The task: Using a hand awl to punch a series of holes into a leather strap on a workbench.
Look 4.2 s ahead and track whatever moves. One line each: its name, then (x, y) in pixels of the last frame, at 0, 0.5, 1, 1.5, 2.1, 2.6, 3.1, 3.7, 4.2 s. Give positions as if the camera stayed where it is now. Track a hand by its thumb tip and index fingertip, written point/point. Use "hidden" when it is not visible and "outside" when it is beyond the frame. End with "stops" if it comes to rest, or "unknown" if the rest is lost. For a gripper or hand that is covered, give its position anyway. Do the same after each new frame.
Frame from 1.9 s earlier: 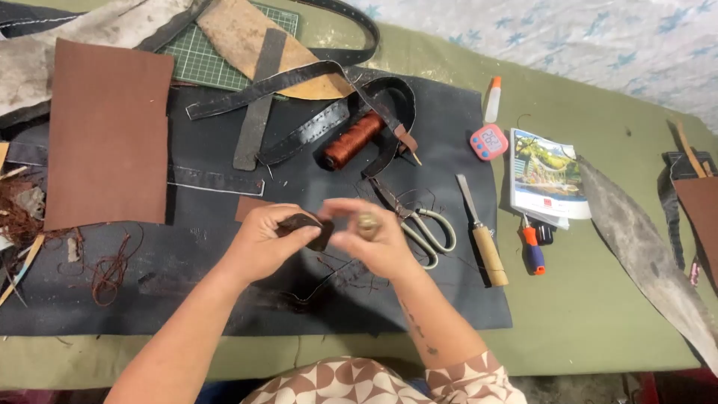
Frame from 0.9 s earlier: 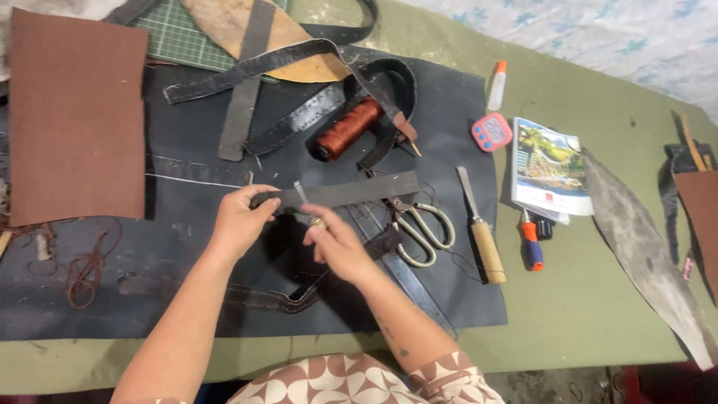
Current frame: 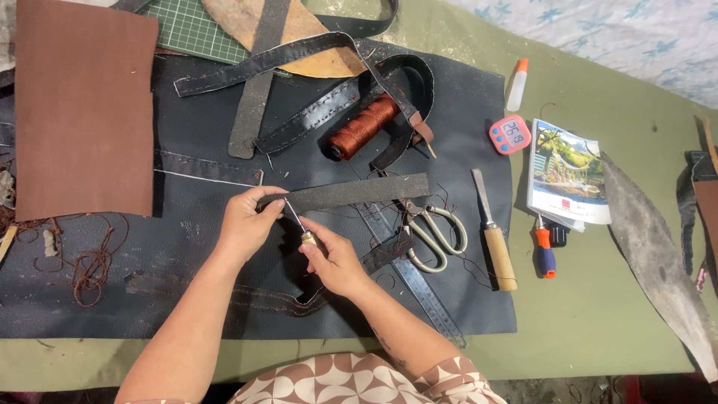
left hand: (279, 203)/(287, 192) (280, 203)/(287, 192) (280, 200)/(284, 193) (278, 197)/(283, 194) (272, 203)/(281, 191) (273, 201)/(281, 190) (278, 200)/(282, 190) (271, 197)/(273, 191) (268, 194)/(270, 189)

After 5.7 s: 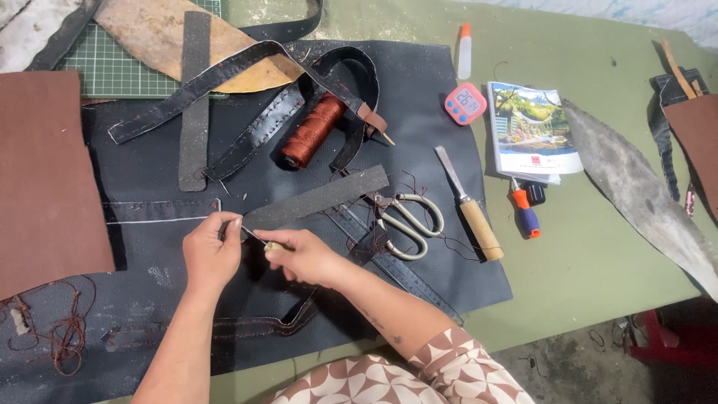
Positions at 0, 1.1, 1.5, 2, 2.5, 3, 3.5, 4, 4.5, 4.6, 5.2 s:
dark gray leather strap: (305, 203) (300, 198) (299, 198) (296, 197) (291, 197) (286, 197) (289, 196) (286, 197) (287, 198) (287, 198) (294, 198)
awl with pale wooden handle: (271, 247) (275, 261) (261, 250) (259, 253) (265, 249) (266, 245) (264, 246) stops
left hand: (234, 221)/(239, 220) (231, 221)/(237, 219) (231, 220)/(234, 218) (231, 221)/(234, 216) (224, 222)/(229, 209) (220, 220)/(225, 210) (221, 223)/(226, 215) (220, 219)/(223, 211) (216, 217)/(220, 212) (215, 215)/(220, 212) (225, 220)/(231, 210)
right hand: (269, 255)/(258, 235) (267, 249)/(251, 231) (260, 256)/(251, 235) (255, 260)/(248, 235) (270, 265)/(270, 234) (267, 256)/(264, 234) (270, 254)/(261, 235) (270, 255)/(260, 235) (269, 254)/(258, 233) (267, 254)/(256, 232) (270, 259)/(257, 233)

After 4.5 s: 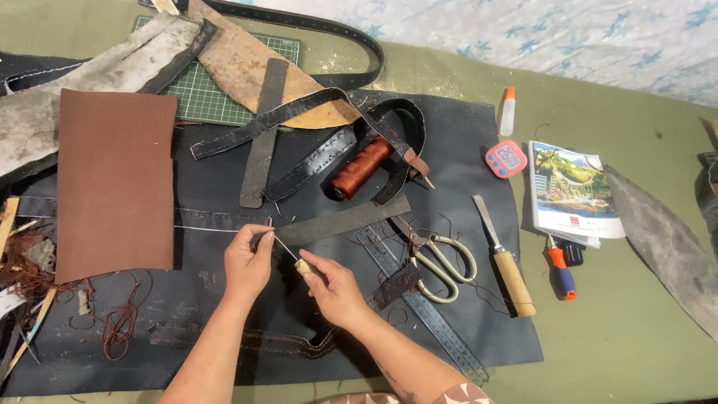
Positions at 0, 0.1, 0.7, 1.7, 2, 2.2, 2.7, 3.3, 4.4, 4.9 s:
right hand: (309, 274)/(302, 253) (308, 274)/(301, 252) (309, 279)/(301, 252) (307, 279)/(299, 253) (303, 277)/(296, 256) (299, 275)/(292, 255) stops

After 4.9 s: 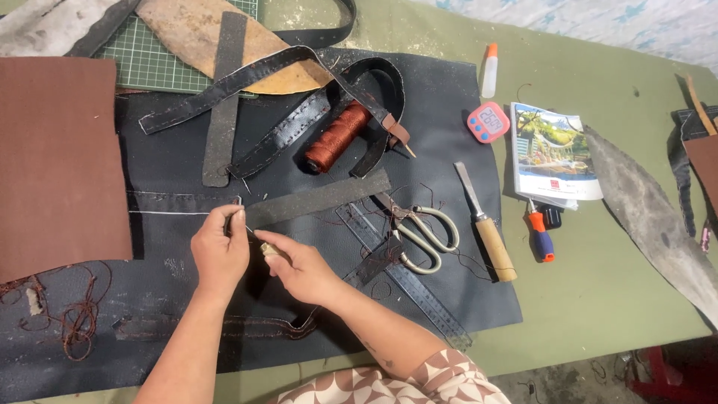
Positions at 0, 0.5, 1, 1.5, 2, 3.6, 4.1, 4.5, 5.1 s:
dark gray leather strap: (309, 202) (302, 202) (300, 198) (303, 189) (303, 191) (317, 197) (319, 197) (321, 195) (321, 191)
awl with pale wooden handle: (268, 250) (276, 243) (275, 245) (281, 247) (288, 253) (295, 244) stops
left hand: (239, 213)/(241, 209) (234, 216)/(235, 207) (235, 213)/(234, 206) (248, 217)/(249, 216) (258, 223)/(259, 223) (391, 305)/(384, 285) unknown
right hand: (272, 256)/(260, 235) (284, 245)/(270, 232) (279, 254)/(272, 232) (287, 253)/(276, 231) (289, 260)/(279, 235) (292, 250)/(287, 229) (296, 251)/(290, 227) stops

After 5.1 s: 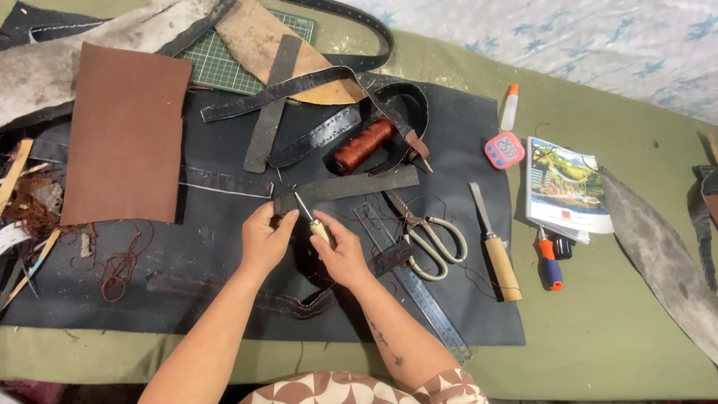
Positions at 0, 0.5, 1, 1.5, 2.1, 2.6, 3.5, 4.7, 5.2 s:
dark gray leather strap: (344, 186) (344, 189) (343, 188) (343, 189) (332, 189) (332, 188) (340, 187) (358, 179) (355, 184)
left hand: (295, 211)/(292, 213) (293, 210)/(292, 211) (292, 211)/(287, 203) (293, 212)/(287, 203) (280, 206)/(270, 197) (280, 210)/(281, 211) (282, 207)/(286, 198) (307, 195)/(311, 192) (309, 201)/(312, 198)

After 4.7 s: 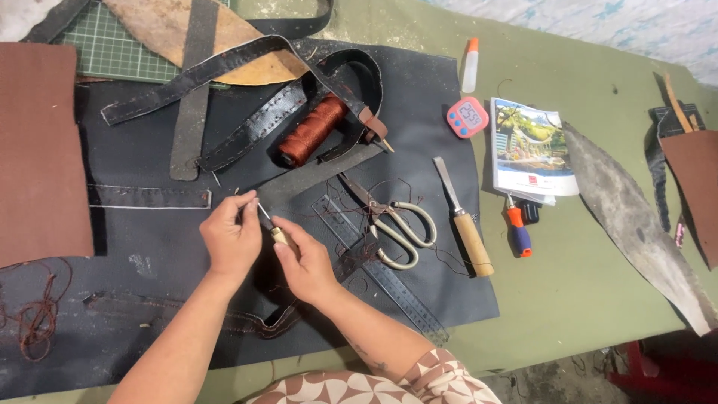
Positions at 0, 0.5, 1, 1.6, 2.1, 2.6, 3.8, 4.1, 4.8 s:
awl with pale wooden handle: (278, 236) (280, 237) (295, 249) (280, 235) (279, 234) (279, 233) (276, 230) (272, 235) (271, 235)
right hand: (280, 244)/(274, 217) (282, 247)/(274, 222) (294, 236)/(276, 213) (278, 246)/(269, 216) (282, 244)/(276, 213) (281, 245)/(276, 215) (276, 239)/(272, 215) (270, 233)/(264, 214) (268, 234)/(260, 214)

